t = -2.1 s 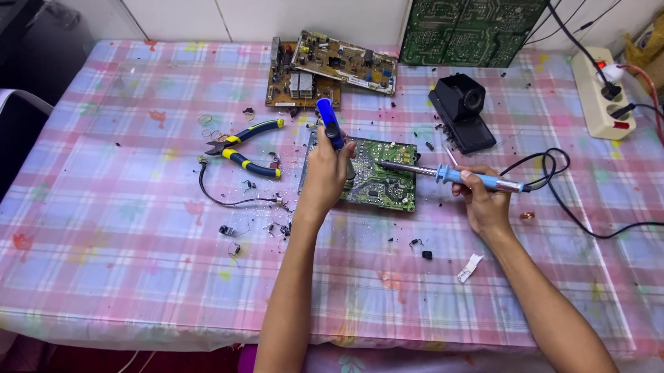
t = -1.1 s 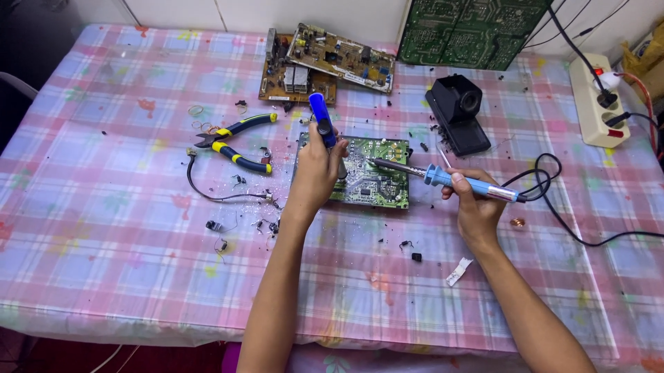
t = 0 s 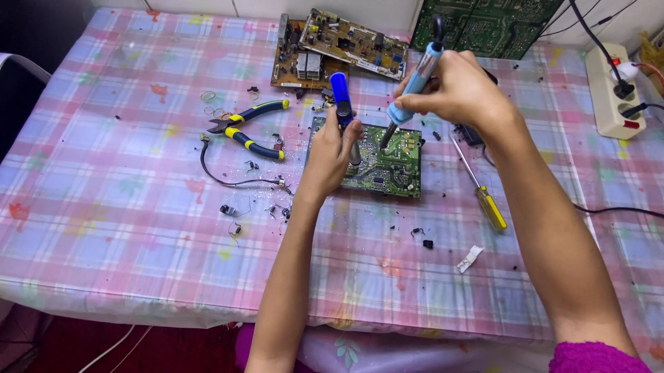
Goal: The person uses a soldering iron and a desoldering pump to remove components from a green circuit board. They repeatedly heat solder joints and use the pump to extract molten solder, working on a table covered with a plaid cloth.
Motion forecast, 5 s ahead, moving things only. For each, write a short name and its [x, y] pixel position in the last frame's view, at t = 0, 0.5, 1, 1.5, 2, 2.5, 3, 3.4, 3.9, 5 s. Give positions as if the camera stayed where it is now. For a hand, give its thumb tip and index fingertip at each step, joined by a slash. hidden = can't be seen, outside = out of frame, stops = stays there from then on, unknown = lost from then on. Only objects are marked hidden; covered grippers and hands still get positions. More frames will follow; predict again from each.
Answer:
light blue soldering iron: [410, 94] [450, 114] [469, 147] [471, 146] [469, 147] [469, 146] [470, 147] [435, 103] [437, 99] [460, 142]
blue and grey desoldering pump: [344, 114] [352, 120] [363, 124] [372, 128] [373, 129] [364, 124] stops
left hand: [356, 121]/[354, 125] [372, 131]/[356, 108] [378, 132]/[364, 116] [387, 139]/[376, 122] [386, 139]/[376, 122] [378, 130]/[364, 119] stops
right hand: [398, 103]/[399, 99] [444, 102]/[451, 122] [480, 140]/[479, 142] [482, 137]/[482, 141] [481, 137]/[481, 143] [480, 136]/[480, 142] [482, 136]/[481, 141] [432, 95]/[434, 104] [436, 88]/[443, 96] [470, 129]/[469, 137]

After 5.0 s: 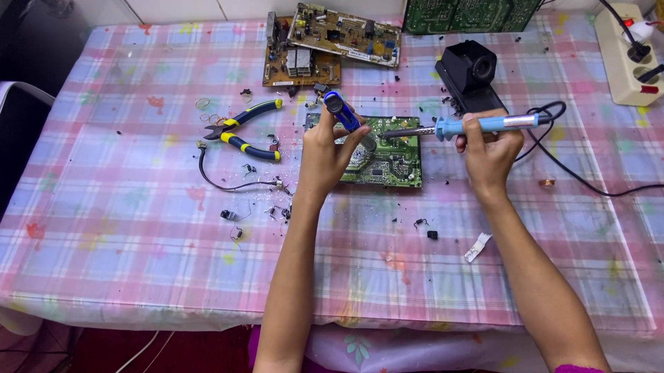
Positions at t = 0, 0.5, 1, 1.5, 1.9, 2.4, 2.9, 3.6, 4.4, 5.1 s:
light blue soldering iron: [454, 127] [402, 80] [398, 79] [386, 81] [379, 68] [395, 74] [458, 128] [466, 127] stops
blue and grey desoldering pump: [349, 119] [348, 120] [300, 112] [286, 133] [263, 137] [310, 113] [339, 112] [347, 119] [357, 122] [345, 120]
left hand: [366, 126]/[349, 113] [366, 130]/[349, 112] [317, 106]/[305, 102] [267, 122]/[298, 137] [250, 133]/[238, 139] [329, 112]/[314, 105] [358, 120]/[345, 104] [362, 124]/[351, 110] [372, 128]/[364, 116] [362, 123]/[352, 113]
right hand: [464, 113]/[464, 122] [395, 76]/[397, 80] [384, 86]/[392, 82] [374, 93]/[379, 84] [371, 77]/[374, 66] [389, 73]/[391, 70] [467, 117]/[466, 119] [476, 117]/[476, 118] stops

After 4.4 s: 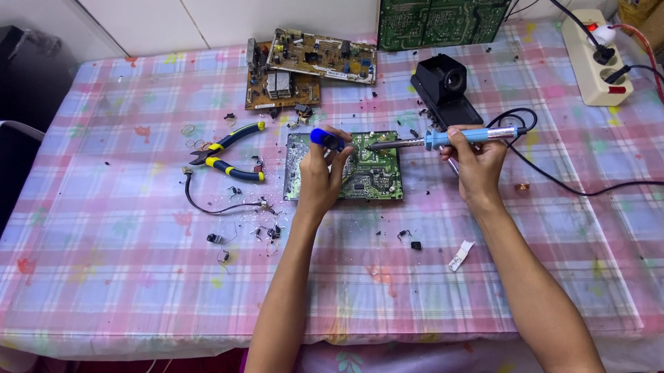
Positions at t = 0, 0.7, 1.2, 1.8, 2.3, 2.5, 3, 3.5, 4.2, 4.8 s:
light blue soldering iron: [442, 139] [439, 140] [441, 141] [437, 146] [422, 175] [413, 183] [403, 190] [414, 183] stops
blue and grey desoldering pump: [333, 142] [321, 140] [319, 138] [319, 138] [316, 137] [317, 136] [271, 136] [271, 161] stops
left hand: [348, 147]/[339, 135] [338, 142]/[328, 133] [338, 146]/[324, 135] [337, 145]/[322, 133] [337, 144]/[321, 135] [337, 145]/[321, 134] [291, 134]/[285, 129] [258, 152]/[290, 157] [261, 151]/[252, 141] [268, 156]/[249, 161]
right hand: [447, 128]/[449, 130] [445, 129]/[447, 130] [448, 131]/[450, 131] [442, 136]/[445, 137] [420, 172]/[426, 171] [411, 186]/[415, 187] [398, 196]/[399, 196] [411, 183]/[415, 184] stops

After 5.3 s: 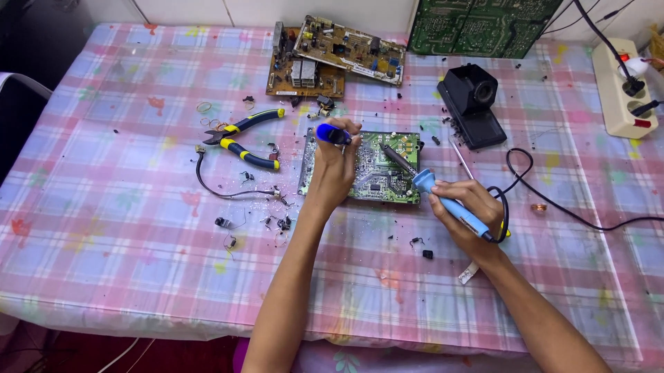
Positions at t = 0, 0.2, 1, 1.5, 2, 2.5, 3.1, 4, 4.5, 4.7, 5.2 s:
light blue soldering iron: [434, 189] [436, 186] [440, 185] [441, 183] [440, 182] [438, 184] [434, 190] [444, 175] [456, 169] [470, 162] [465, 169]
blue and grey desoldering pump: [339, 137] [347, 133] [349, 134] [351, 134] [349, 134] [348, 134] [349, 134] [348, 134] [359, 138] [384, 130] [370, 99]
left hand: [356, 136]/[346, 126] [365, 139]/[354, 127] [364, 139]/[354, 125] [365, 140]/[355, 126] [366, 140]/[354, 125] [366, 140]/[355, 125] [367, 141]/[356, 125] [367, 141]/[356, 127] [375, 146]/[368, 135] [394, 147]/[389, 132] [383, 102]/[370, 91]
right hand: [430, 195]/[433, 192] [432, 193]/[435, 188] [437, 190]/[440, 187] [439, 188]/[442, 186] [437, 186]/[442, 186] [435, 190]/[437, 188] [432, 200]/[431, 198] [443, 182]/[444, 180] [453, 173]/[457, 167] [471, 159]/[473, 154] [463, 168]/[467, 163]

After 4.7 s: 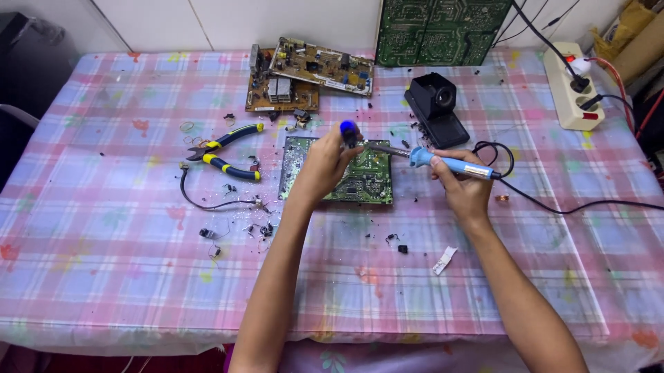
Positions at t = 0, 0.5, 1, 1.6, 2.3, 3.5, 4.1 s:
light blue soldering iron: [431, 160] [426, 166] [426, 166] [414, 164] [416, 166] [380, 99] [374, 95]
blue and grey desoldering pump: [351, 136] [337, 109] [305, 141] [301, 139] [303, 139] [301, 138] [270, 153]
left hand: [361, 151]/[355, 137] [349, 111]/[337, 101] [318, 144]/[306, 135] [317, 143]/[304, 133] [318, 143]/[306, 134] [318, 144]/[307, 134] [241, 149]/[279, 159]
right hand: [431, 157]/[433, 152] [423, 165]/[427, 161] [426, 164]/[430, 162] [413, 161]/[418, 159] [418, 162]/[421, 162] [377, 105]/[376, 96] [371, 104]/[366, 92]

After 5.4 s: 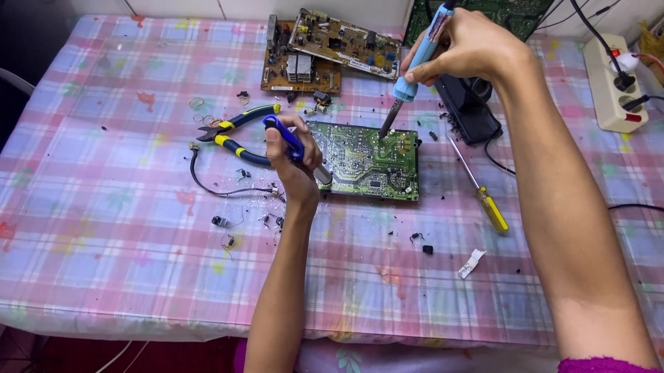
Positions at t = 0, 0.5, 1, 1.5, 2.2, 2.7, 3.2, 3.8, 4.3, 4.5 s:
light blue soldering iron: [413, 75] [414, 75] [416, 75] [421, 75] [411, 83] [449, 115] [462, 146] [487, 142] [469, 147] [460, 150]
blue and grey desoldering pump: [296, 147] [301, 147] [303, 146] [286, 146] [325, 126] [343, 133] [349, 135] [399, 91] [308, 115] [319, 129]
left hand: [273, 131]/[303, 134] [271, 136]/[309, 131] [278, 132]/[312, 135] [277, 137]/[264, 143] [345, 131]/[329, 112] [363, 139]/[351, 127] [366, 140]/[355, 129] [408, 108]/[400, 79] [324, 113]/[308, 107] [336, 128]/[321, 122]
right hand: [407, 77]/[410, 70] [408, 81]/[408, 72] [411, 78]/[410, 69] [416, 80]/[413, 71] [405, 90]/[408, 81] [447, 111]/[449, 104] [464, 137]/[466, 137] [496, 133]/[496, 134] [477, 139]/[478, 138] [466, 141]/[469, 141]

